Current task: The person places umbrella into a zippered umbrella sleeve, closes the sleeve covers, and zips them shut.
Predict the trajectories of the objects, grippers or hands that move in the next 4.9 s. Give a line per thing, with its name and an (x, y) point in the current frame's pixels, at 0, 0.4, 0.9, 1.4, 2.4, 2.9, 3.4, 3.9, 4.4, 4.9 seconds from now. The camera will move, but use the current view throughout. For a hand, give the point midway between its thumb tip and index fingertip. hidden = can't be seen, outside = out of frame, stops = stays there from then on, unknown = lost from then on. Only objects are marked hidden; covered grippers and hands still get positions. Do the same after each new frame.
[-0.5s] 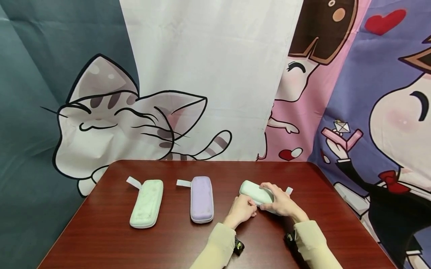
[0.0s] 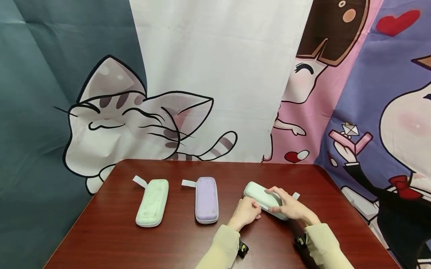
mint green zippered umbrella case: (265, 200) (264, 200) (265, 201) (266, 201) (266, 208) (263, 208) stops
left hand: (260, 214) (262, 215) (260, 214) (259, 214) (254, 210) (250, 208) (250, 209) (249, 208) stops

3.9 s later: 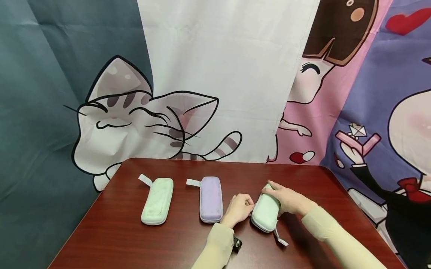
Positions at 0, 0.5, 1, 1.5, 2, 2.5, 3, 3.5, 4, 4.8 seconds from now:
left hand: (253, 209) (252, 209) (251, 209) (248, 209) (245, 207) (244, 206) (242, 204) (241, 201) stops
right hand: (270, 206) (270, 206) (270, 205) (270, 204) (271, 205) (271, 205) (272, 207) (273, 208) (271, 208) (262, 203)

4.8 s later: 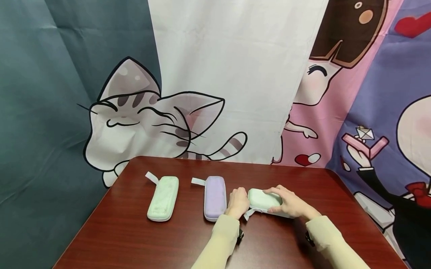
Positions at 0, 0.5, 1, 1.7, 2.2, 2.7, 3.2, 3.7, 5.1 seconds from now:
left hand: (244, 199) (245, 195) (246, 193) (247, 191) (247, 190) (248, 189) (249, 189) (250, 188) (254, 188)
right hand: (266, 204) (266, 202) (265, 199) (266, 196) (266, 196) (266, 196) stops

